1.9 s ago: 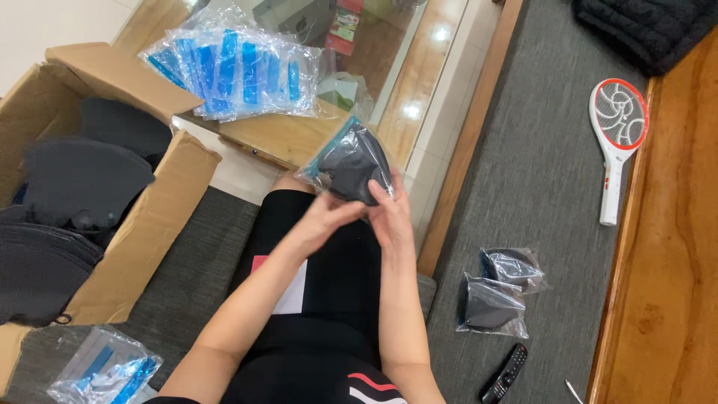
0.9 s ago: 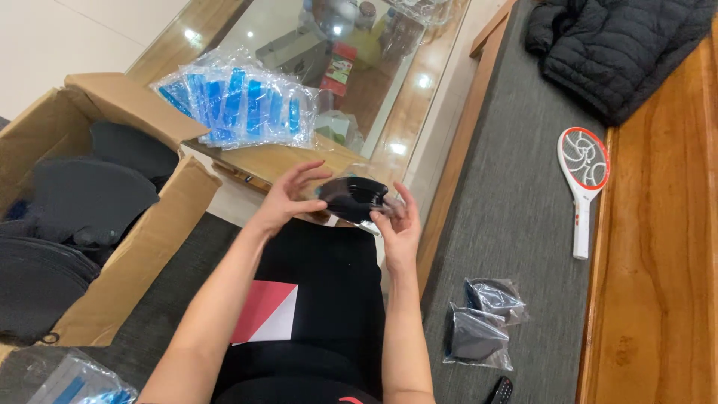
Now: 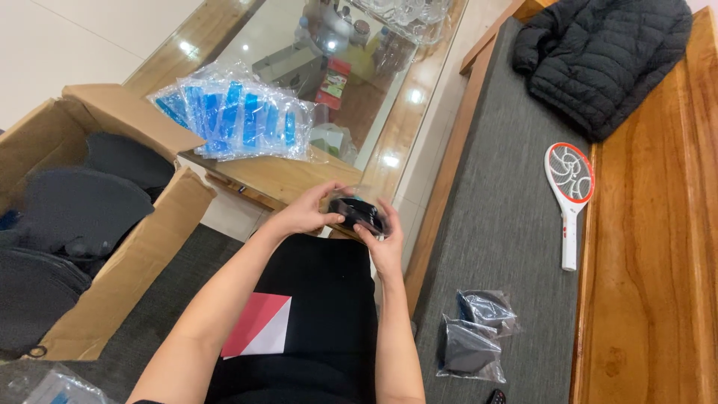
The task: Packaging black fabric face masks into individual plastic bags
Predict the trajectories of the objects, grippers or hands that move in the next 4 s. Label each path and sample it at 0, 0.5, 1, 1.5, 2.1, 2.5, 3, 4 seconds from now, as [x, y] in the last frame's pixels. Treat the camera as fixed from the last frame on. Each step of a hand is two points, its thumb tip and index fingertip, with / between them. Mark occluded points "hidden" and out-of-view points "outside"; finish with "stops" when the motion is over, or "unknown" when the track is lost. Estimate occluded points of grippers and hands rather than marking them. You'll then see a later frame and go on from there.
black masks in clear plastic bag: [358, 212] [379, 220] [465, 336] [474, 335] [480, 346] [487, 350] [496, 368] hidden
left hand: [345, 222]/[351, 194] [349, 225]/[349, 182] [298, 227]/[307, 211] [297, 226]/[305, 214] [295, 229]/[302, 215] [296, 229]/[302, 215] [296, 228]/[302, 216] [36, 185]/[34, 160]
right hand: [353, 228]/[380, 199] [377, 227]/[394, 220] [459, 335]/[470, 341] [465, 335]/[479, 339] [467, 337]/[480, 355] [467, 348]/[499, 378] [449, 336]/[463, 318] [329, 258]/[324, 253]

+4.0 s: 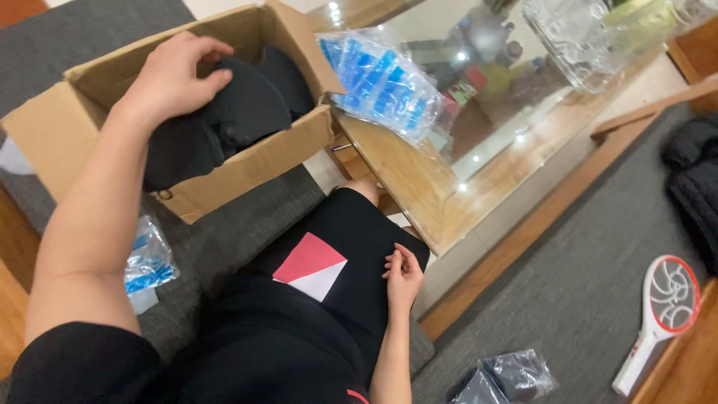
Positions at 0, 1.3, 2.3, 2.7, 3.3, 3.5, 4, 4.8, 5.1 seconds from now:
stack of black fabric masks: [179, 151] [169, 159] [433, 209] [429, 207] [414, 208] [408, 209] [407, 208] [381, 187] [372, 190]
left hand: [226, 75]/[233, 54] [163, 163]/[149, 124] [444, 221]/[467, 203] [438, 226]/[475, 204] [426, 229]/[414, 213] [423, 227]/[403, 207] [431, 225]/[403, 203] [395, 204]/[389, 188] [381, 200]/[380, 185]
right hand: [398, 252]/[395, 245] [395, 254]/[392, 247] [432, 225]/[448, 217] [436, 228]/[447, 220] [429, 229]/[444, 224] [419, 226]/[442, 225] [420, 231]/[449, 223] [451, 221]/[451, 223] [450, 229]/[448, 234]

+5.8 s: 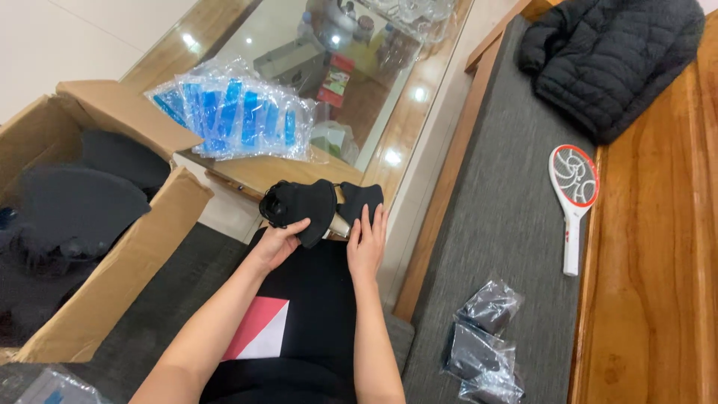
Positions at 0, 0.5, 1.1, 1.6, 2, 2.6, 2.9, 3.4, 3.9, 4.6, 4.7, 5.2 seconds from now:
stack of black fabric masks: [300, 208] [303, 213] [300, 220] [296, 213] [288, 215] [287, 210] [287, 211] [291, 215] [295, 214] [296, 219] stops
black fabric mask: hidden hidden hidden hidden [332, 211] [360, 203] stops
left hand: [307, 220]/[302, 199] [313, 224]/[306, 204] [317, 232]/[310, 212] [312, 226]/[304, 211] [308, 226]/[302, 209] [298, 221]/[292, 202] [298, 223]/[292, 202] [304, 226]/[293, 203] [305, 226]/[294, 205] [310, 232]/[301, 209] [311, 234]/[302, 211] [316, 242]/[310, 215]
right hand: [358, 221]/[365, 204] [330, 208]/[346, 185] [319, 206]/[320, 209] [315, 229]/[313, 222] [344, 223]/[348, 221] [369, 218]/[379, 214] [368, 217]/[387, 209] [365, 216]/[381, 209] [365, 216]/[379, 209] [319, 229]/[337, 206] [318, 229]/[339, 202] [325, 212]/[327, 193]

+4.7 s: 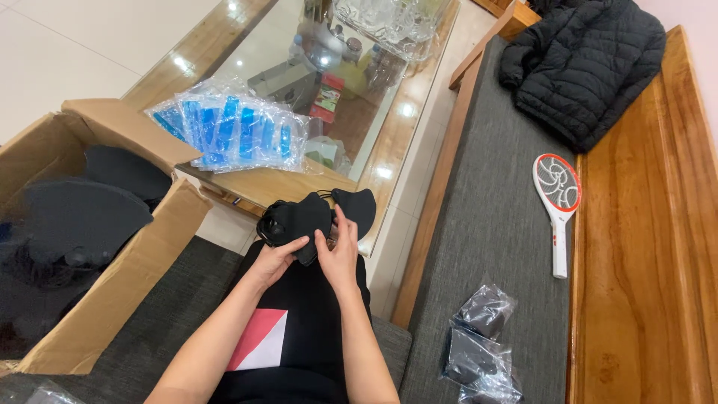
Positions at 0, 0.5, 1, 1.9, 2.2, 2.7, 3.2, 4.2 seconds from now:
stack of black fabric masks: [296, 224] [297, 229] [296, 230] [287, 231] [281, 232] [272, 233] [298, 231] [305, 246]
black fabric mask: hidden hidden hidden [346, 204] [354, 210] [359, 210] [363, 203] [363, 203]
left hand: [309, 239]/[300, 218] [314, 247]/[307, 222] [314, 244]/[306, 221] [301, 241]/[286, 222] [299, 239]/[283, 224] [286, 243]/[275, 228] [310, 236]/[297, 227] [322, 258]/[297, 243]
right hand: [317, 233]/[337, 206] [324, 215]/[325, 197] [320, 226]/[326, 223] [353, 224]/[354, 224] [361, 227]/[366, 226] [365, 229]/[380, 218] [338, 229]/[346, 213] [333, 226]/[334, 224]

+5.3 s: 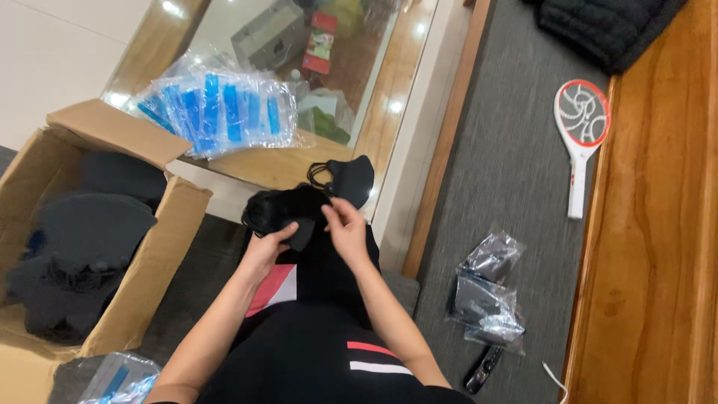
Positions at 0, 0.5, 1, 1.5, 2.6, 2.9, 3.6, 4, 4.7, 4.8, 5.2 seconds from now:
stack of black fabric masks: [276, 215] [267, 209] [274, 209] [285, 211] [302, 221] [298, 221] [281, 208] [257, 201] [264, 203] stops
black fabric mask: [307, 205] [350, 178] [350, 180] [349, 181] [347, 179] [347, 179] [347, 179] hidden hidden hidden hidden
black fabric mask: hidden hidden hidden hidden hidden hidden [298, 196] [336, 168] [352, 180] stops
left hand: [303, 223]/[281, 208] [289, 216]/[265, 204] [296, 218]/[274, 204] [302, 221]/[285, 206] [317, 234]/[295, 217] [316, 232]/[298, 217] [308, 216]/[290, 201] [280, 207]/[260, 196] [286, 212]/[267, 200] stops
right hand: [325, 207]/[328, 201] [361, 190]/[366, 187] [361, 193]/[375, 185] [360, 191]/[368, 184] [325, 204]/[327, 185] [319, 203]/[322, 203] [313, 211]/[313, 205] [352, 186]/[354, 184] [364, 192]/[373, 184] stops

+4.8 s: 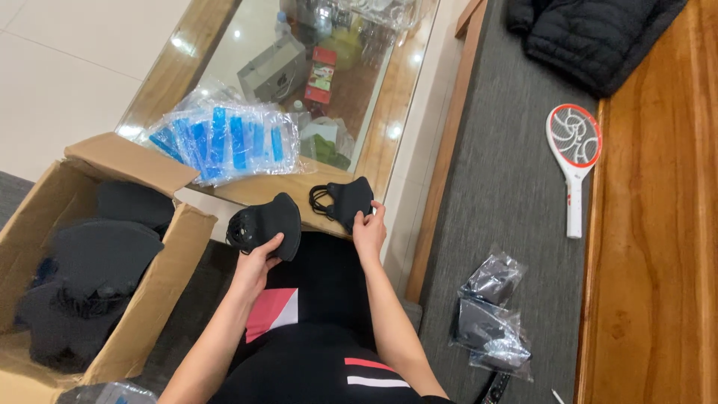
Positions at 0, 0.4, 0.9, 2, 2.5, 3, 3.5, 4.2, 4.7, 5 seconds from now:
stack of black fabric masks: [265, 227] [268, 228] [281, 230] [299, 239] [297, 243] [292, 240] [282, 232] [266, 229] [272, 228] [274, 229]
black fabric mask: hidden hidden hidden hidden hidden hidden [306, 220] [347, 198] stops
left hand: [286, 233]/[269, 223] [289, 234]/[269, 223] [300, 238]/[283, 223] [315, 253]/[296, 235] [317, 254]/[297, 237] [311, 250]/[294, 234] [311, 242]/[296, 229] [284, 238]/[269, 225] [292, 237]/[275, 225] [294, 238]/[277, 226]
right hand: [361, 214]/[371, 205] [358, 214]/[367, 203] [358, 214]/[366, 204] [321, 226]/[326, 205] [320, 229]/[316, 216] [314, 231]/[314, 218] [308, 242]/[307, 235] [356, 208]/[359, 206] [360, 209]/[371, 205] [358, 211]/[376, 201]

